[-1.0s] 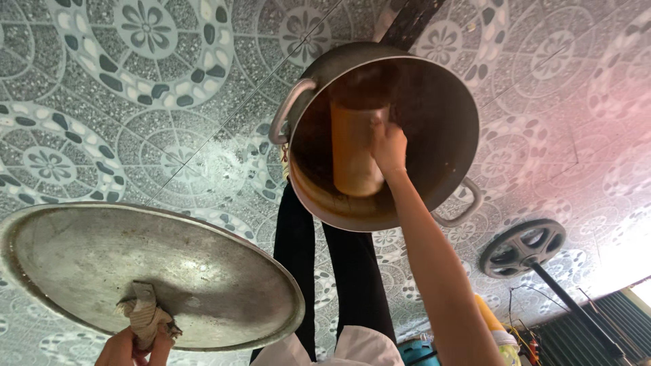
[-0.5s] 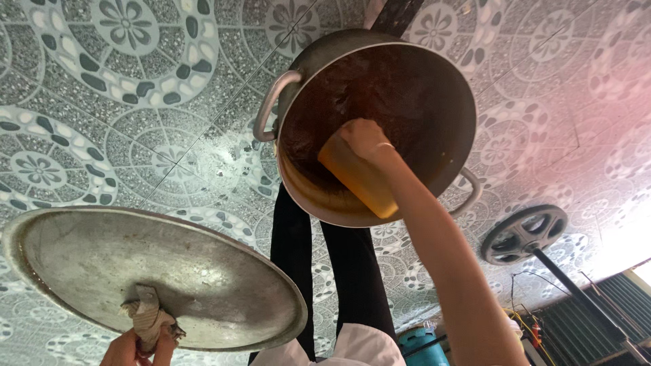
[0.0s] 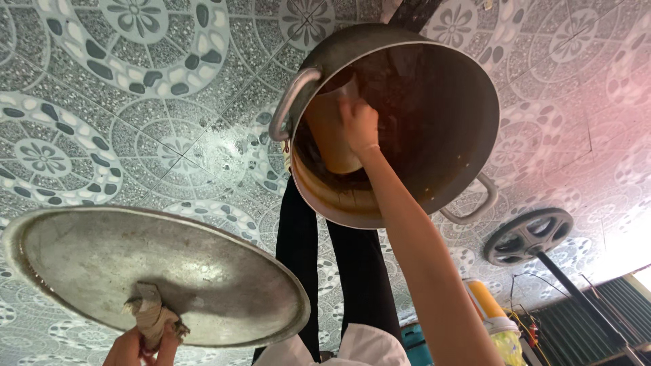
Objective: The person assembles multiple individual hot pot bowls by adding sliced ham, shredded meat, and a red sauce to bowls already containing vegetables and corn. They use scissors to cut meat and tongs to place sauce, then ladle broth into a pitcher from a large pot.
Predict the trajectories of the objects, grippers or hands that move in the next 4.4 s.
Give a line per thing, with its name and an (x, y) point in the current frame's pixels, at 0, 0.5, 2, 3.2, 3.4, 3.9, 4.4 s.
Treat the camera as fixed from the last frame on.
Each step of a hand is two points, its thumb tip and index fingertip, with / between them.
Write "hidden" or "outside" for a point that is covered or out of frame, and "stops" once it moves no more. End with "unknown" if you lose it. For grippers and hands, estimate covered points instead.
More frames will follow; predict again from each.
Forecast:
large round metal pot lid: (156, 279) (160, 272) (166, 272) (364, 153) (366, 151) (393, 206) hidden
orange plastic pitcher: (334, 127) (378, 157) (351, 105) (505, 294) (499, 311) outside outside
left hand: (171, 329)/(164, 326) (172, 327)/(156, 325) (178, 328)/(164, 326) (362, 173)/(352, 170) (364, 165)/(354, 159) (377, 226)/(380, 209) outside
right hand: (340, 95)/(344, 102) (382, 152)/(388, 157) (366, 126)/(355, 131) outside/(509, 351) outside outside outside

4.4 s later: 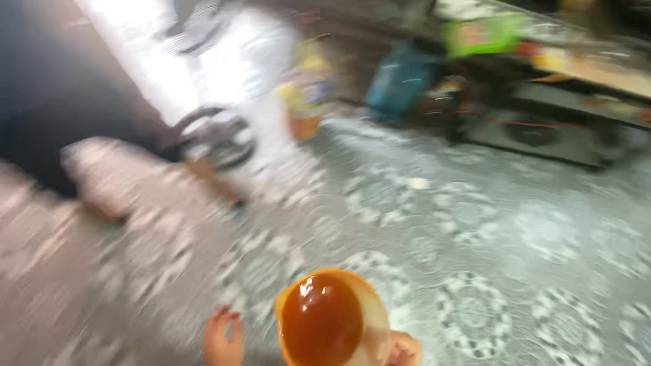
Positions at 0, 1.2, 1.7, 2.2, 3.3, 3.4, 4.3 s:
orange plastic pitcher: (331, 320) outside outside outside outside outside outside
white paper order slip: hidden (540, 65) (540, 65) (536, 67) (535, 62) (536, 61) (574, 0)
left hand: (239, 313)/(235, 310) (522, 93)/(522, 91) (523, 64)/(522, 66) (524, 77)/(517, 81) (514, 77)/(508, 78) (513, 77)/(508, 78) (515, 15)/(511, 13)
right hand: (391, 315)/(383, 322) outside outside outside outside outside outside

